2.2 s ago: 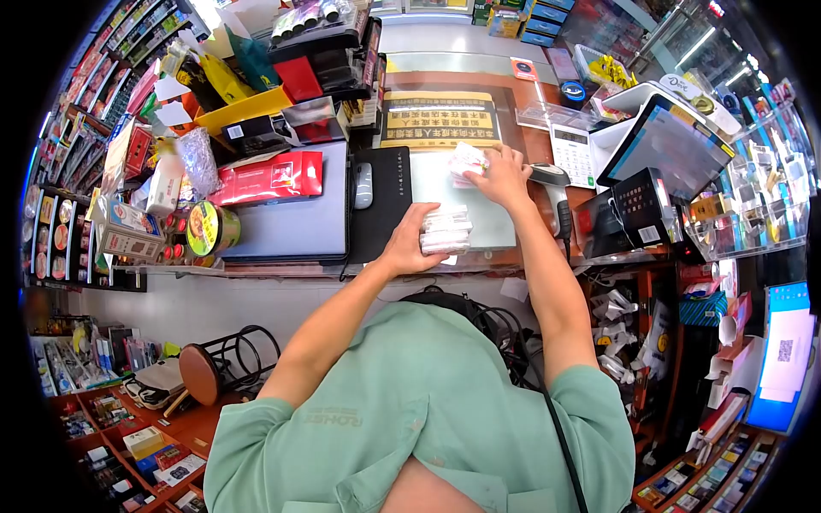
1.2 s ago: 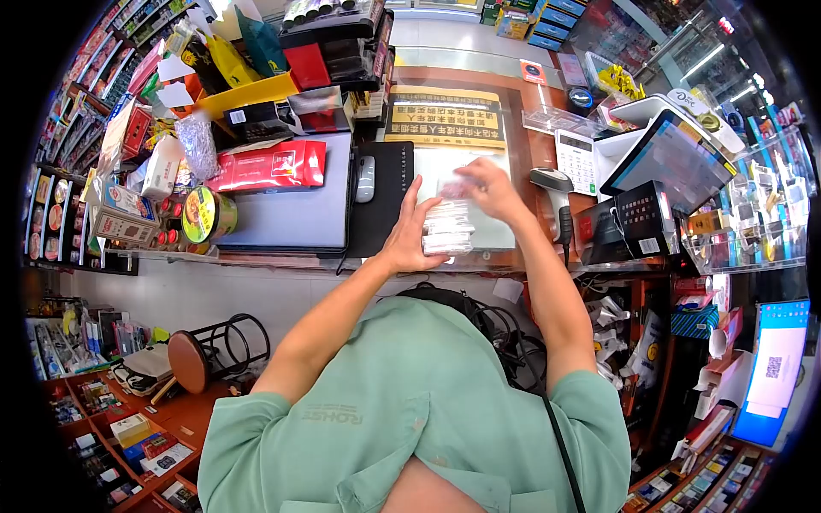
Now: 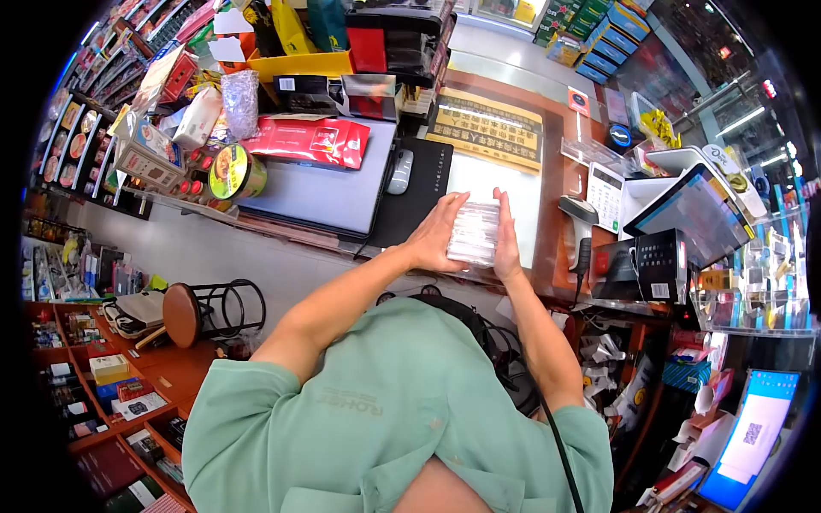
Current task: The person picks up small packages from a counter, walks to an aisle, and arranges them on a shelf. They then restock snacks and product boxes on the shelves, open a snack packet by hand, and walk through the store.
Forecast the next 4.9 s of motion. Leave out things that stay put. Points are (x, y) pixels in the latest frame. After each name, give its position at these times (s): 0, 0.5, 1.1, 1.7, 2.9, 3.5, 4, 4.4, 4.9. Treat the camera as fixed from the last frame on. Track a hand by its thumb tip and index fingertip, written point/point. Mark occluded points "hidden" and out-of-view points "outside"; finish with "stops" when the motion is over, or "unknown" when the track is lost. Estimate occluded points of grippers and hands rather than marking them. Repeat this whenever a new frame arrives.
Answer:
stack of pink-and-white candy packs: (475, 232) (461, 232) (245, 333) (140, 324) (94, 258) (87, 226) (93, 177) (113, 123) (122, 91)
left hand: (465, 266)/(467, 194) (460, 275)/(447, 186) (257, 363)/(211, 314) (154, 369)/(160, 346) (115, 268)/(121, 266) (90, 237)/(93, 230) (90, 183)/(95, 180) (111, 133)/(115, 133) (119, 97)/(124, 95)
right hand: (509, 220)/(504, 193) (463, 272)/(489, 185) (268, 349)/(237, 278) (130, 309)/(142, 316) (90, 255)/(96, 253) (80, 220)/(86, 215) (89, 172)/(95, 165) (110, 121)/(120, 117) (118, 87)/(125, 86)

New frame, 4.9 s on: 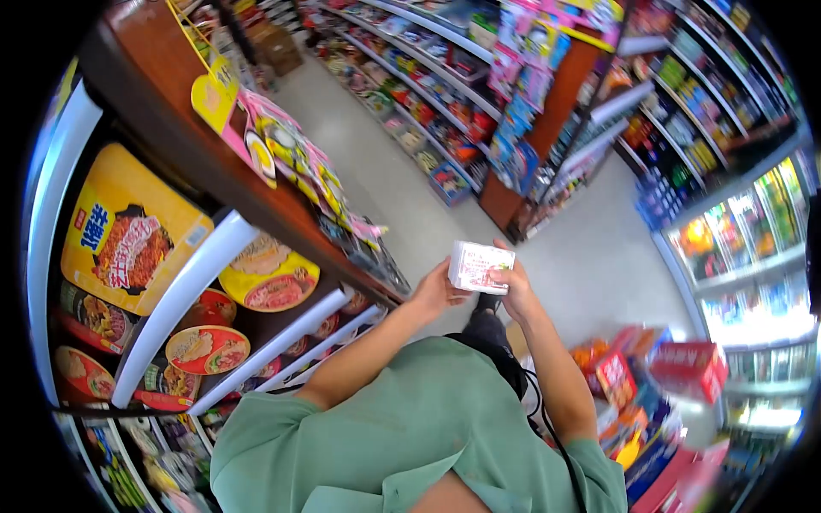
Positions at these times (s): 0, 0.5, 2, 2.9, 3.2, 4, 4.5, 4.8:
stack of pink-and-white candy packs: (481, 268) (460, 148) (288, 43) (265, 66) (256, 67) (251, 79) stops
light blue tray of pink packets: hidden hidden hidden (239, 59) (239, 60) (236, 79) stops
left hand: (448, 257)/(467, 268) (450, 171)/(463, 172) (269, 52)/(280, 56) (261, 62)/(258, 75) (256, 60)/(247, 79) (258, 74)/(238, 83) stops
right hand: (491, 273)/(492, 245) (480, 131)/(457, 131) (290, 36)/(287, 46) (260, 56)/(258, 69) (247, 68)/(243, 70) (238, 89)/(233, 94) stops

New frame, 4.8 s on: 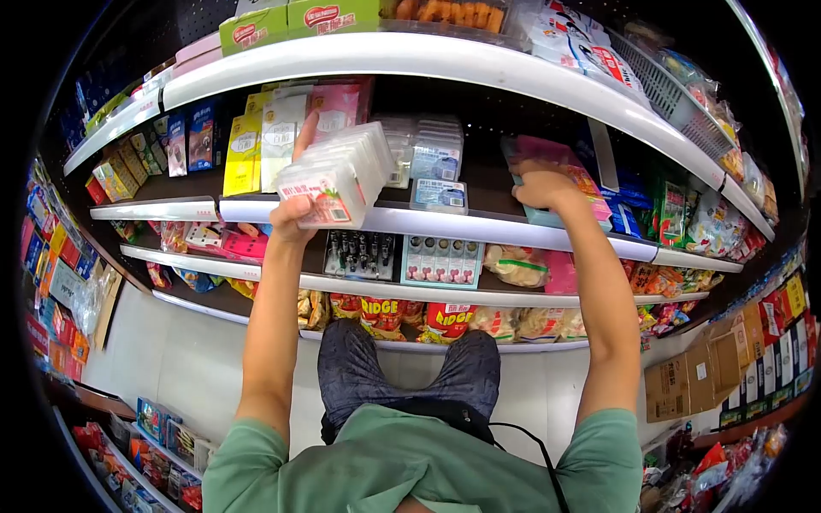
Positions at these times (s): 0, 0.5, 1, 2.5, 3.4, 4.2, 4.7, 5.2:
stack of pink-and-white candy packs: (336, 177) (465, 145) (500, 146) (488, 155) (487, 156) (488, 164) stops
blue-and-white candy pack: (440, 196) (440, 196) (440, 196) (440, 196) (441, 177) (432, 177) stops
left hand: (309, 201)/(318, 117) (468, 179)/(454, 76) (454, 165)/(435, 97) (424, 195)/(433, 175) (431, 191)/(445, 153) (464, 126)/(458, 115) (458, 131)/(455, 118) (459, 119)/(447, 102)
right hand: (516, 190)/(512, 169) (488, 194)/(484, 92) (516, 176)/(505, 98) (501, 179)/(496, 124) (495, 153)/(508, 114) (479, 125)/(474, 112) (471, 121)/(472, 109) (469, 132)/(471, 111)

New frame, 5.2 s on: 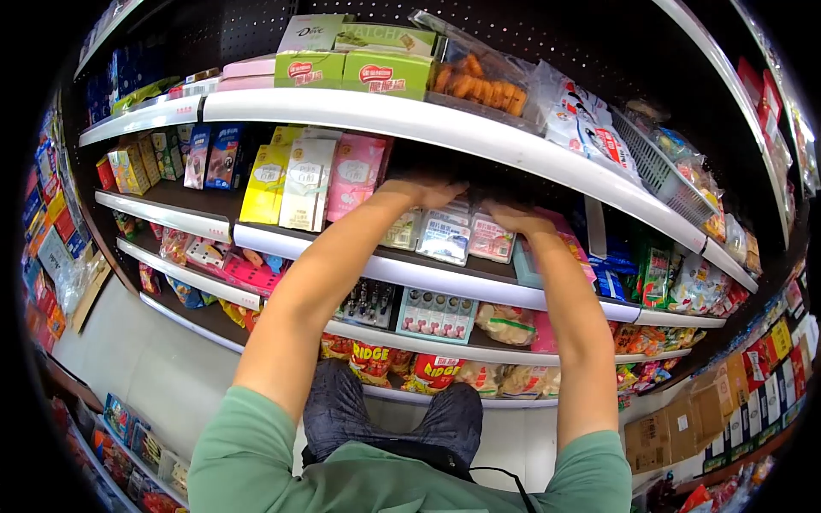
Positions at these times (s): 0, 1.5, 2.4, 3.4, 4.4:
pink-and-white candy pack: hidden (492, 252) (490, 251) (480, 223) (491, 254)
left hand: (472, 185)/(461, 167) (409, 233)/(404, 190) (384, 315)/(387, 286) (394, 405)/(397, 397) (393, 405)/(394, 396)
right hand: (478, 197)/(480, 177) (493, 227)/(509, 191) (504, 264)/(508, 240) (491, 245)/(482, 232) (446, 312)/(445, 303)

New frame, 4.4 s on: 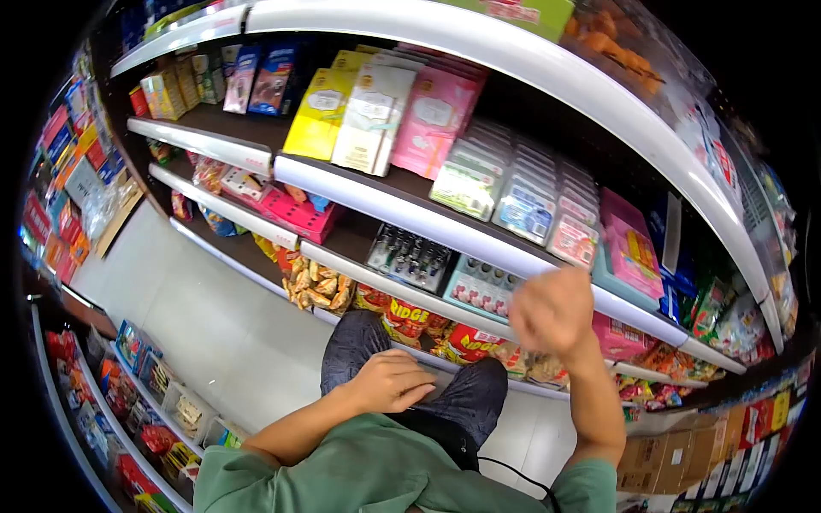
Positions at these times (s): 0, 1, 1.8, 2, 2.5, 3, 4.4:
left hand: (429, 388)/(432, 379) (386, 157)/(361, 113) (380, 394)/(379, 382) (401, 410)/(394, 401) outside (593, 0)/(581, 8) outside/(558, 9)
right hand: (518, 304)/(522, 296) (541, 343)/(556, 320) (467, 420)/(478, 424) (485, 423)/(489, 421) (736, 172)/(707, 185) (720, 40)/(700, 61) (680, 48)/(671, 64)

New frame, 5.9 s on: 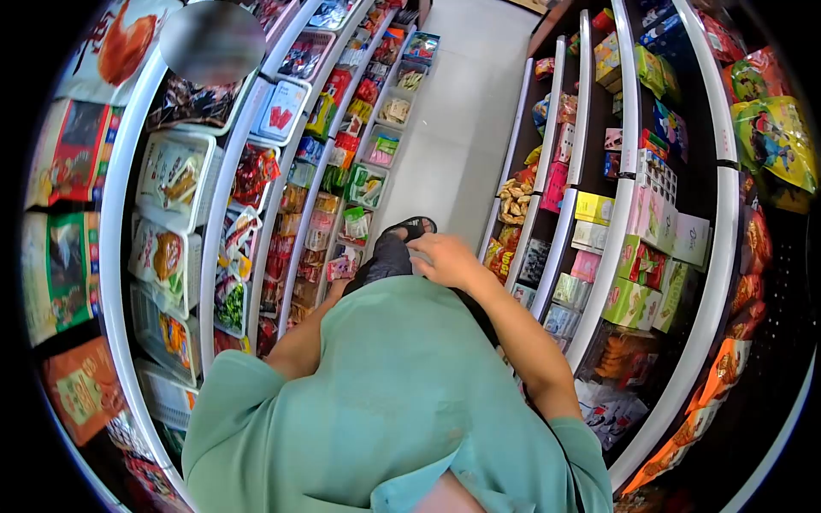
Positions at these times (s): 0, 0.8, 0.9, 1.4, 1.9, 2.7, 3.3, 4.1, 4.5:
tub of yellow snack packets: (517, 196) (517, 196) (517, 196) (517, 196) (513, 200) (455, 143) (517, 154) (505, 279) (489, 311)
left hand: (355, 278)/(352, 278) (339, 233)/(341, 240) (349, 206)/(349, 212) (478, 173)/(474, 175) (506, 190)/(507, 191) (418, 125)/(420, 124) (488, 124)/(488, 132) (515, 225)/(504, 229) (486, 251)/(476, 256)
right hand: (415, 262)/(412, 247) (472, 204)/(473, 205) (487, 218)/(485, 222) (432, 245)/(441, 248) (440, 251)/(446, 252) (470, 196)/(496, 174) (483, 202)/(553, 204) (439, 292)/(499, 333) (436, 339)/(507, 356)

